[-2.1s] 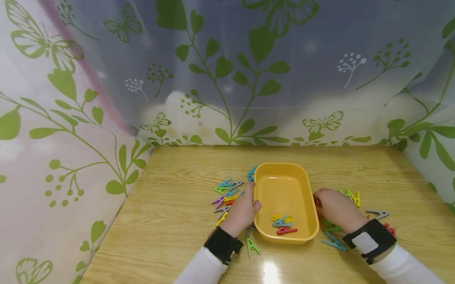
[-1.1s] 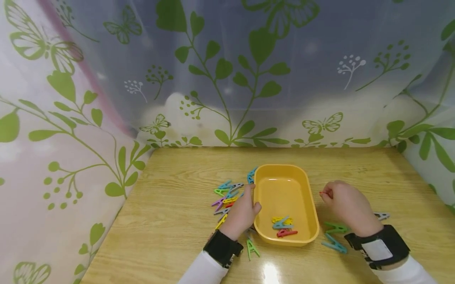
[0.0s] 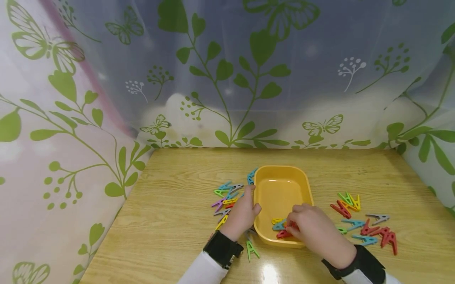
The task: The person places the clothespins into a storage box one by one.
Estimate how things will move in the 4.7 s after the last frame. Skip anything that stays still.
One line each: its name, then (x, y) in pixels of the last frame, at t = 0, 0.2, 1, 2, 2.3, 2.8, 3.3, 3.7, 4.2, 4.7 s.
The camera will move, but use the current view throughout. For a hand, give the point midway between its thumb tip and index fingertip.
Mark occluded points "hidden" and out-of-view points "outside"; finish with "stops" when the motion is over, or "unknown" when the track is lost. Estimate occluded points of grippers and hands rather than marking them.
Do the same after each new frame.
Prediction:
red clothespin: (341, 210) (341, 210) (341, 210) (341, 210) (341, 210) (341, 210) (336, 208) (334, 207) (334, 206) (331, 198)
right hand: (285, 225) (284, 227) (283, 230) (290, 211) (311, 191) (326, 194) (327, 202) (327, 205) (329, 206) (326, 199)

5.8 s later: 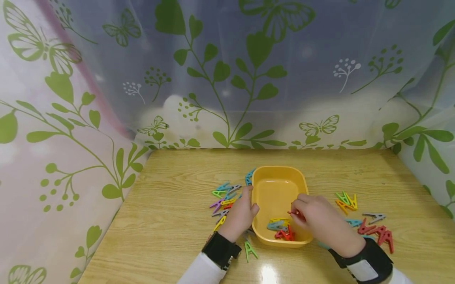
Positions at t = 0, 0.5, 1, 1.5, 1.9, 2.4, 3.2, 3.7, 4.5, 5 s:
red clothespin: (296, 214) (290, 218) (288, 222) (288, 223) (289, 223) (297, 229) stops
right hand: (289, 212) (284, 220) (284, 224) (284, 225) (284, 225) (289, 211) (331, 186) (349, 189) (353, 193) (356, 197)

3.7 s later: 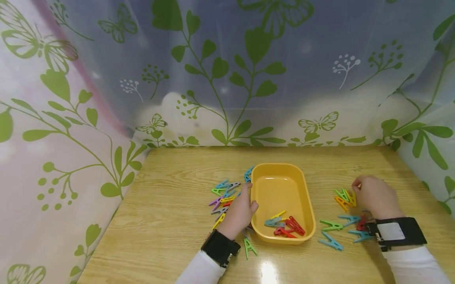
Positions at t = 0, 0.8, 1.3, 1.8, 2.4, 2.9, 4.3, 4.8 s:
yellow clothespin: (352, 198) (352, 198) (354, 198) (352, 197) (345, 184) (307, 189) (284, 226) (282, 229)
right hand: (348, 186) (352, 189) (355, 193) (355, 194) (344, 185) (308, 191) (284, 224) (285, 225)

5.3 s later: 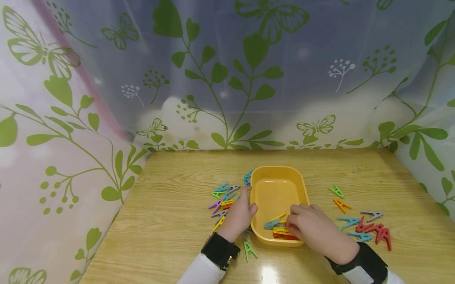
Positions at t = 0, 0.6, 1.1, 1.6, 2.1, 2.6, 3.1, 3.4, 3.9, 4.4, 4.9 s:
orange clothespin: (341, 205) (341, 205) (341, 205) (341, 205) (341, 205) (341, 205) (341, 205) (341, 204) (338, 192) (316, 191) (291, 210)
right hand: (284, 226) (307, 195) (331, 193) (342, 199) (344, 202) (344, 203) (344, 202) (344, 201) (341, 194) (319, 196) (296, 210)

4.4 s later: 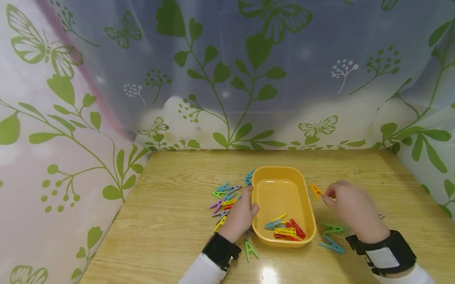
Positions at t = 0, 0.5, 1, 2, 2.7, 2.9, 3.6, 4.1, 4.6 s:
orange clothespin: (317, 192) (292, 210) (287, 221) stops
right hand: (321, 196) (297, 211) (291, 219) (289, 222) (290, 218) (293, 212) (317, 187) (329, 189) (329, 188)

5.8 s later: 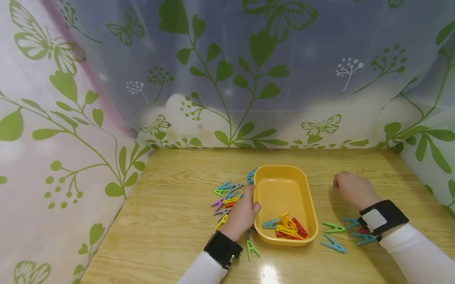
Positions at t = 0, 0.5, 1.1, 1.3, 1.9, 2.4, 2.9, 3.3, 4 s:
green clothespin: hidden (314, 185) (296, 201) (293, 205) (289, 213) (287, 215) (289, 215) stops
right hand: (331, 187) (312, 184) (294, 199) (292, 203) (289, 210) (288, 214) (289, 215) (302, 206) (349, 200)

